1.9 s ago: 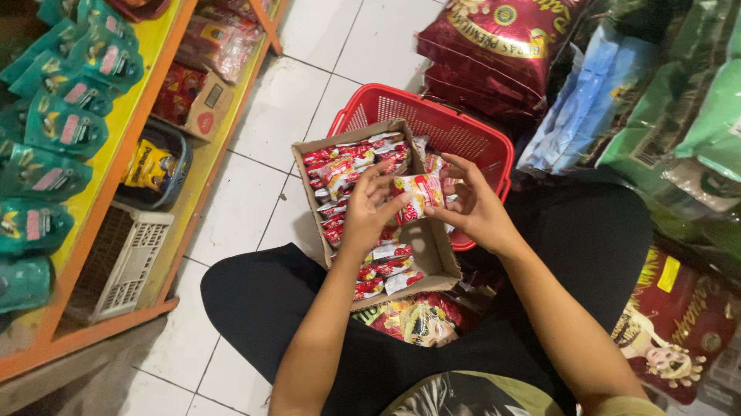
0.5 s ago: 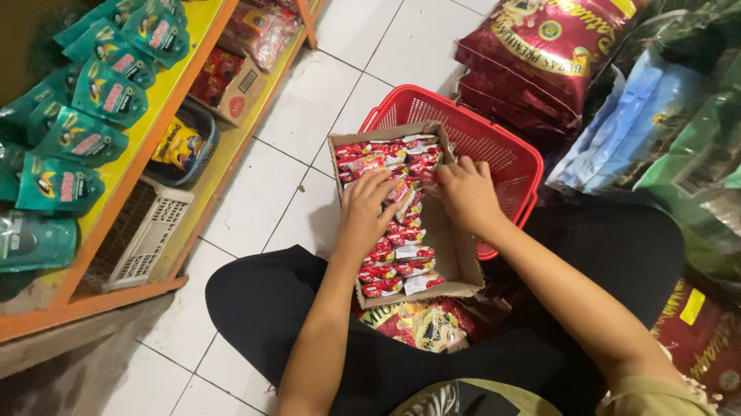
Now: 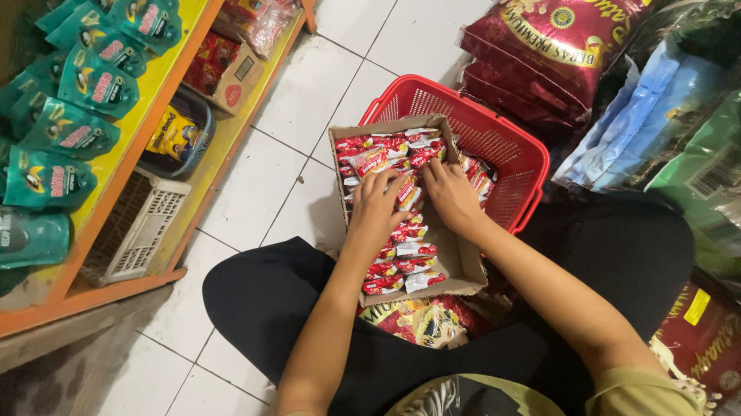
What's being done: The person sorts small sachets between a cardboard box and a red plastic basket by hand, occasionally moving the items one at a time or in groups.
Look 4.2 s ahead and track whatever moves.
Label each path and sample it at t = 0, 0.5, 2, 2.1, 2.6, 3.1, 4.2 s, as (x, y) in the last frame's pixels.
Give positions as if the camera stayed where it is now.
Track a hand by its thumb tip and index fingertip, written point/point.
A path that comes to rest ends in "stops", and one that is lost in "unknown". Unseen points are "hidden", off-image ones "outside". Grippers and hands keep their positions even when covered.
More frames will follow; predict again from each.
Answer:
red and white sachet: (408, 196) (412, 203) (424, 187) (421, 183) (447, 188) (442, 200) (426, 189)
left hand: (410, 218)/(406, 175) (414, 217)/(419, 183) (399, 186)/(402, 171) (401, 189)/(400, 171) (432, 203)/(425, 179) (425, 204)/(423, 195) (392, 191)/(388, 181)
right hand: (434, 185)/(427, 164) (439, 198)/(429, 177) (436, 229)/(431, 208) (437, 226)/(436, 192) (445, 206)/(450, 178) (457, 188)/(458, 182) (438, 204)/(430, 188)

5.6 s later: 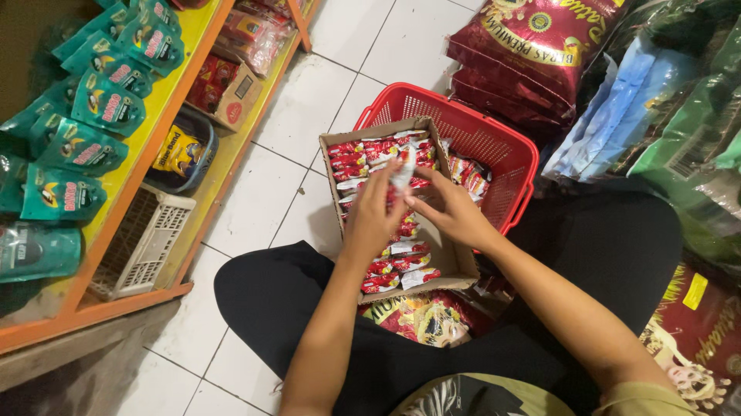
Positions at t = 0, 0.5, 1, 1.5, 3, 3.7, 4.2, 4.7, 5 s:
cardboard box of sachets: (397, 210) (397, 210) (397, 210) (397, 210) (394, 192) (392, 200) (390, 212) stops
red and white sachet: (403, 173) (417, 182) (430, 170) (428, 194) hidden hidden hidden hidden hidden
red and white sachet: hidden hidden hidden hidden hidden hidden (506, 136) (395, 180) (432, 191)
red and white sachet: hidden hidden hidden hidden hidden hidden (494, 103) (379, 151) (375, 148)
red and white sachet: hidden hidden hidden hidden hidden hidden (493, 177) (354, 181) (340, 164)
left hand: (404, 194)/(393, 158) (401, 188)/(398, 165) (385, 179)/(386, 174) (377, 180)/(378, 174) (463, 173)/(466, 149) (471, 172)/(471, 139) (365, 179)/(362, 155) (335, 182)/(333, 161) (363, 194)/(367, 177)
right hand: (411, 202)/(414, 170) (425, 195)/(424, 186) (447, 162)/(442, 161) (436, 207)/(430, 198) (431, 223)/(436, 186) (449, 203)/(450, 194) (490, 149)/(498, 125) (374, 187)/(380, 154) (427, 194)/(422, 175)

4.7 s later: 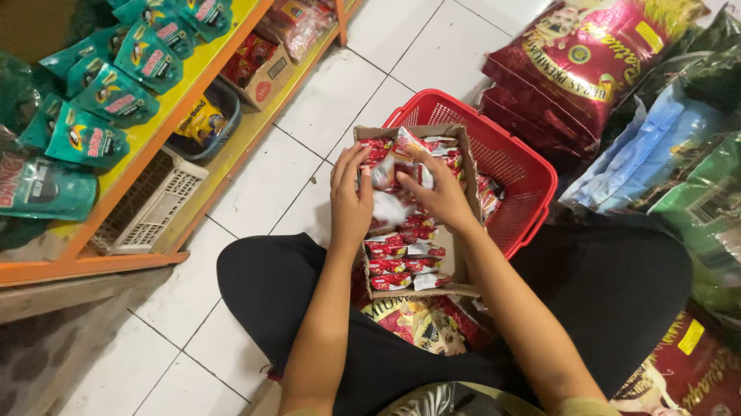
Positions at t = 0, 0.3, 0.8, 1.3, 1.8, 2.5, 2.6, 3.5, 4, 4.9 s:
red and white sachet: (421, 176) (457, 192) (456, 189) (447, 191) (449, 204) (443, 199) (445, 199) hidden hidden hidden
red and white sachet: (388, 209) (385, 200) (379, 185) (379, 185) (379, 185) (393, 199) (390, 199) (458, 189) (579, 243) (570, 313)
red and white sachet: (382, 171) (370, 148) stops
left hand: (366, 169)/(367, 148) (395, 183)/(402, 167) (442, 198)/(432, 170) (418, 190)/(419, 179) (438, 195)/(439, 181) (421, 200)/(411, 165) (410, 203)/(399, 167) (460, 223)/(464, 212) (582, 260)/(584, 232) (574, 321)/(580, 296)
right hand: (399, 180)/(411, 149) (453, 193)/(448, 175) (471, 189)/(470, 187) (466, 195)/(472, 182) (455, 224)/(456, 205) (448, 220)/(445, 198) (445, 223)/(448, 199) (488, 192)/(482, 172) (630, 254)/(612, 241) (621, 332)/(609, 326)

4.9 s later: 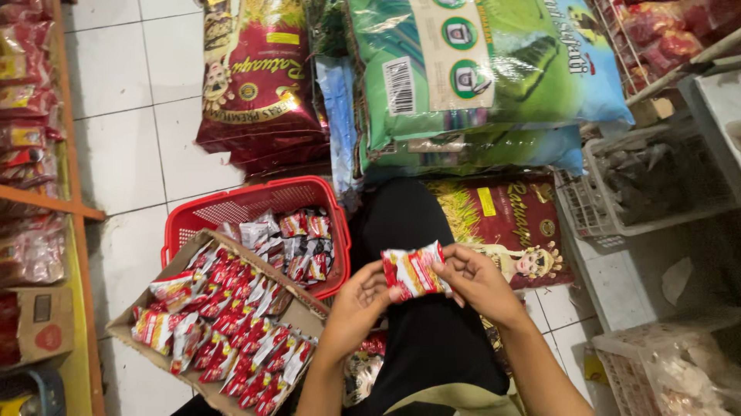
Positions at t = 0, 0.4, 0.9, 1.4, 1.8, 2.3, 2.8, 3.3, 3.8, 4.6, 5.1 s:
red and white sachet: (415, 272) (303, 253) (261, 286) (283, 278) (280, 275) hidden hidden hidden hidden hidden hidden
red and white sachet: (186, 341) (186, 341) (186, 341) (172, 323) (189, 314) (212, 296) (252, 295) (257, 293) (283, 299) (281, 290) hidden
left hand: (400, 292)/(397, 263) (295, 275)/(281, 250) (264, 302)/(241, 282) (194, 316)/(174, 308) (211, 329)/(182, 318) (219, 313)/(211, 299) (264, 313)/(241, 279) (246, 294)/(250, 283) (211, 299)/(225, 285) (280, 312)/(236, 284) (269, 309)/(236, 289)
right hand: (436, 266)/(432, 265) (323, 264)/(322, 256) (259, 304)/(237, 284) (295, 295)/(288, 287) (293, 282)/(285, 275) (249, 294)/(240, 271) (269, 305)/(260, 287) (262, 278)/(270, 271) (300, 296)/(289, 288) (307, 292)/(282, 281) (289, 316)/(261, 290)

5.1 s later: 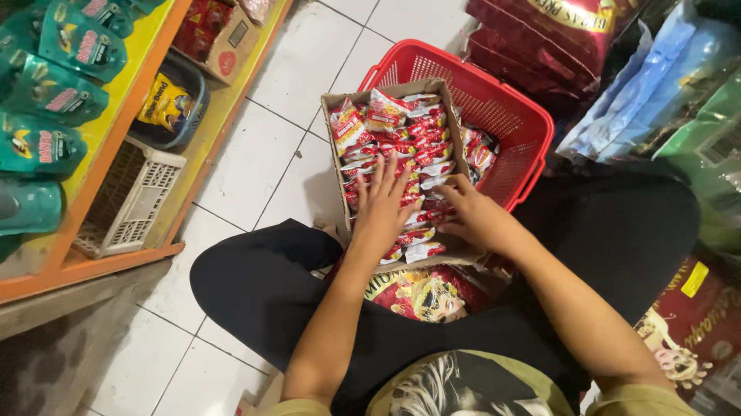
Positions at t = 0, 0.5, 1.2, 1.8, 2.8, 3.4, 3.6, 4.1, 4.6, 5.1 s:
red and white sachet: (387, 110) (393, 111) (464, 185) (460, 197) (450, 212) hidden hidden hidden hidden hidden
red and white sachet: (348, 127) (348, 127) (370, 148) (402, 201) (407, 190) (411, 189) (432, 195) (463, 198) (463, 195) (480, 216)
left hand: (420, 206)/(408, 165) (388, 187)/(378, 151) (382, 152)/(364, 125) (398, 196)/(390, 191) (392, 186)/(393, 183) (398, 185)/(399, 184) (419, 191)/(416, 187) (439, 197)/(435, 189) (432, 191)/(427, 197) (436, 250)/(438, 238)
right hand: (439, 227)/(435, 185) (389, 124)/(405, 97) (474, 183)/(470, 172) (470, 216)/(457, 186) (468, 243)/(464, 233) (460, 222)/(451, 197) (463, 223)/(460, 182) (472, 198)/(471, 178) (474, 205)/(473, 182) (490, 232)/(485, 200)

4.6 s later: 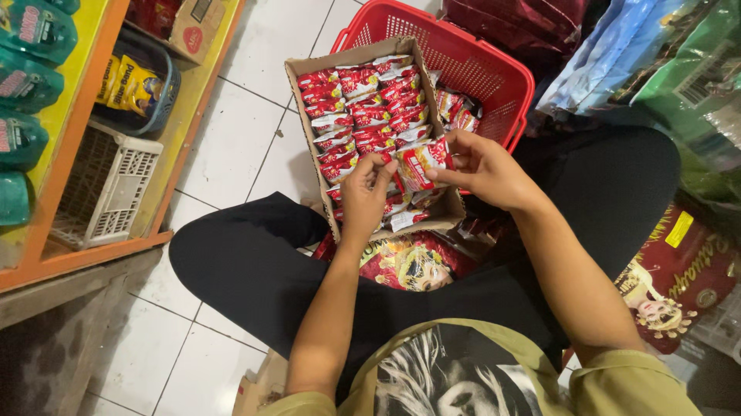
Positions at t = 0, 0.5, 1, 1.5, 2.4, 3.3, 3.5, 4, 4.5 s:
cardboard box of sachets: (374, 142) (374, 142) (374, 142) (374, 142) (374, 142) (344, 156) (337, 163) (343, 171) (327, 162)
red and white sachet: (423, 164) (440, 185) (416, 211) (423, 211) hidden hidden hidden hidden hidden
left hand: (393, 163)/(390, 170) (405, 223)/(406, 211) (396, 223)/(394, 212) (395, 218)/(404, 169) (392, 173)/(378, 139) (288, 192)/(267, 146) (297, 206)/(270, 160) (337, 176)/(296, 145) (415, 93)/(414, 47)
right hand: (432, 174)/(431, 150) (451, 200)/(445, 168) (422, 223)/(418, 201) (434, 214)/(424, 198) (399, 184)/(404, 143) (419, 153)/(416, 104) (399, 148)/(394, 107) (408, 158)/(396, 120) (418, 126)/(445, 90)

